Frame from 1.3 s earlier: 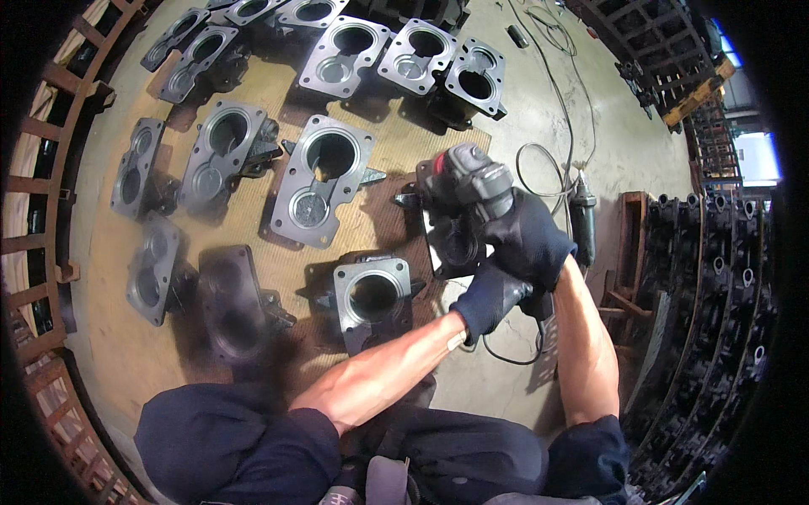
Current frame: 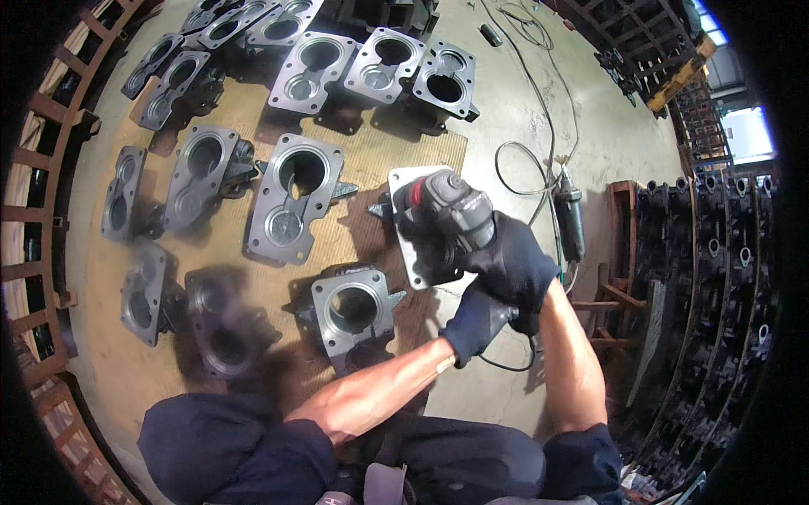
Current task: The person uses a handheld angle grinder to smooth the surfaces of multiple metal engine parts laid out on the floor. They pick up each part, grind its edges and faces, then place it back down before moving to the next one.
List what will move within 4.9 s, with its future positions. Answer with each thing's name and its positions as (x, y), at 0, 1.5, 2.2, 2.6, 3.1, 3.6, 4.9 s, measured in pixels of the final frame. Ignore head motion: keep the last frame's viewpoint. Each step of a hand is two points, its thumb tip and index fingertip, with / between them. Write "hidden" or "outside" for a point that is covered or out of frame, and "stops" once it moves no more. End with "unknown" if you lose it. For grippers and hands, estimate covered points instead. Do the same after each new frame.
grey angle grinder with red wheel: (474, 230) (457, 205) (464, 211) (489, 263) (444, 222) (459, 283) (469, 322)
left hand: (522, 307)/(519, 282) (519, 284)/(515, 263) (512, 283)/(512, 266) (525, 341)/(524, 313) (496, 302)/(494, 292) (505, 358)/(499, 328) (503, 389)/(502, 362)
right hand: (466, 259)/(476, 235) (457, 235)/(466, 212) (455, 239)/(465, 217) (482, 290)/(488, 270) (434, 256)/(445, 236) (445, 313)/(462, 284) (453, 346)/(471, 317)

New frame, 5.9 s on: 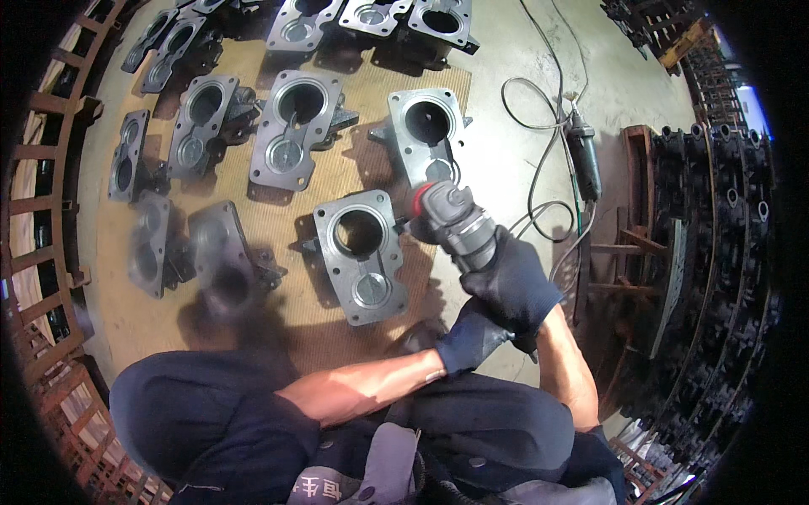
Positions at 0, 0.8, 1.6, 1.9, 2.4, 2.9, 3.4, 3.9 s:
grey angle grinder with red wheel: (474, 246) (468, 203) (487, 141) (484, 140) (458, 138) (465, 154) (565, 189) (560, 209)
cast metal housing with two bores: (430, 146) (430, 146) (430, 146) (430, 146) (430, 146) (430, 146) (439, 138) (450, 139)
left hand: (522, 326)/(522, 300) (532, 276)/(529, 251) (549, 183)/(554, 171) (535, 175)/(541, 164) (542, 183)/(546, 171) (516, 237)/(506, 211) (440, 195)/(455, 158) (426, 165)/(421, 160)
right hand: (465, 278)/(483, 247) (471, 231)/(480, 203) (495, 167)/(490, 142) (482, 165)/(475, 140) (489, 170)/(483, 143) (453, 181)/(467, 166) (556, 205)/(547, 203) (546, 233)/(542, 223)

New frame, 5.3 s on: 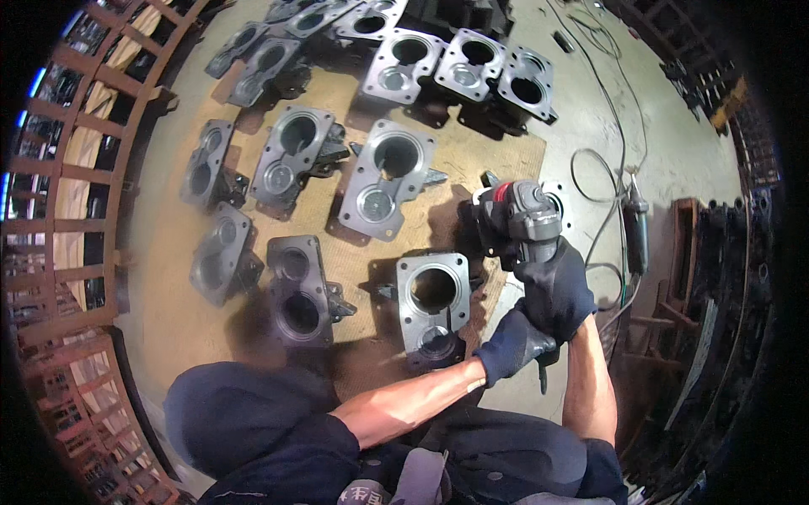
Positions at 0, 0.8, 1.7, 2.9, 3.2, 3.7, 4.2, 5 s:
grey angle grinder with red wheel: (537, 242) (472, 229) (458, 233) (460, 249) (428, 223) (438, 183) (463, 137) (485, 163)
left hand: (559, 340)/(554, 317) (547, 277)/(539, 255) (537, 293)/(531, 269) (547, 306)/(541, 286) (516, 281)/(508, 259) (498, 226)/(508, 212) (526, 216)/(528, 203) (544, 240)/(542, 228)
right hand: (518, 275)/(529, 252) (465, 261)/(470, 229) (448, 272)/(450, 235) (451, 289)/(454, 248) (421, 258)/(430, 223) (423, 212)/(433, 184) (452, 171)/(458, 154) (470, 195)/(475, 178)

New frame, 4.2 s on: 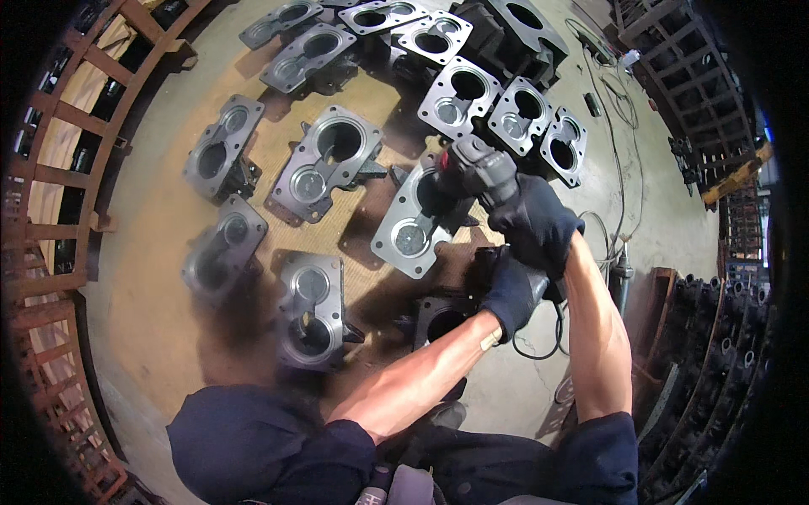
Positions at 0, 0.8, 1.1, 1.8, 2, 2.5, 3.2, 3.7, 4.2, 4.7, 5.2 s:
grey angle grinder with red wheel: (497, 184) (513, 215) (489, 283) (478, 258) (483, 222) (491, 212) (485, 212) (520, 275) (507, 354) (508, 385) (489, 324)
left hand: (534, 269)/(536, 256) (547, 295)/(546, 282) (535, 352)/(533, 337) (532, 324)/(536, 304) (526, 293)/(531, 276) (536, 271)/(539, 254) (519, 277)/(531, 263) (560, 351)/(559, 331) (537, 412)/(543, 398) (526, 441)/(534, 426) (544, 373)/(544, 353)
right hand: (487, 220)/(492, 202) (499, 246)/(505, 229) (485, 319)/(487, 287) (476, 291)/(490, 265) (471, 253)/(481, 233) (485, 241)/(487, 222) (484, 247)/(485, 228) (510, 316)/(517, 273) (503, 387)/(513, 359) (501, 410)/(516, 383) (497, 358)/(499, 323)

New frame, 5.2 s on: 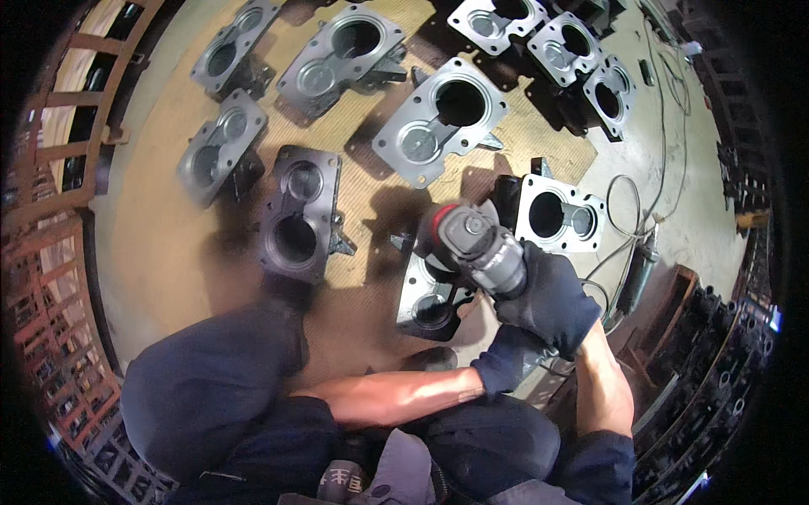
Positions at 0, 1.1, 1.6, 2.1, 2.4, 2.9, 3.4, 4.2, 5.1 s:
grey angle grinder with red wheel: (501, 266) (499, 258) (501, 281) (499, 285) (514, 272) (499, 257) (467, 338) (481, 314) (510, 317)
left hand: (547, 339)/(553, 316) (530, 356)/(537, 337) (532, 351)/(542, 330) (531, 359)/(539, 332) (535, 357)/(538, 336) (530, 345)/(535, 320) (504, 399)/(514, 373) (511, 383)/(523, 362) (517, 391)/(525, 375)
right hand: (501, 305)/(511, 266) (487, 309)/(495, 278) (490, 326)/(503, 295) (484, 325)/(497, 291) (492, 315)/(505, 282) (479, 307)/(487, 276) (449, 369)/(473, 333) (461, 354)/(476, 328) (496, 353)/(510, 329)

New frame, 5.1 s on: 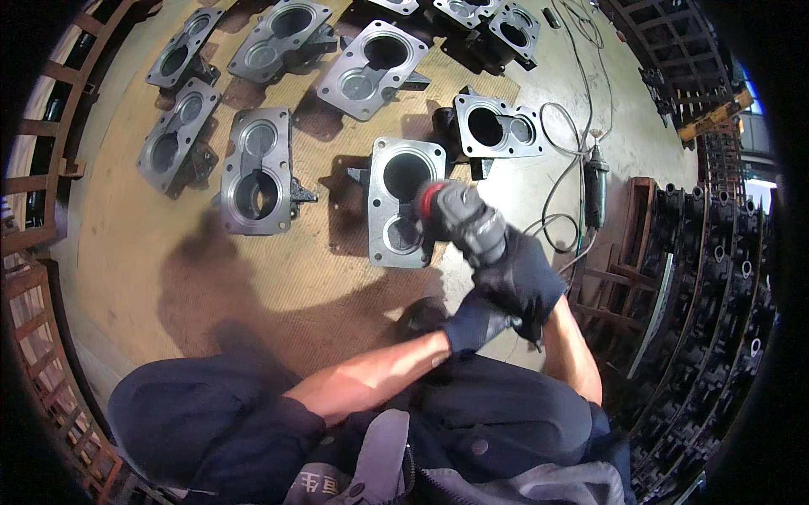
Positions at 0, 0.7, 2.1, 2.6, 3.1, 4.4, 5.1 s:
grey angle grinder with red wheel: (483, 239) (487, 224) (474, 235) (479, 274) (466, 289) (459, 291) (467, 301)
left hand: (518, 317)/(520, 299) (527, 303)/(528, 289) (505, 320)/(503, 305) (499, 341)/(500, 321) (495, 361)/(497, 338) (501, 371)/(503, 343) (493, 372)/(500, 345)
right hand: (482, 270)/(487, 245) (483, 252)/(486, 230) (461, 277)/(471, 255) (456, 301)/(468, 279) (453, 320)/(467, 294) (451, 333)/(470, 300) (445, 337)/(462, 306)

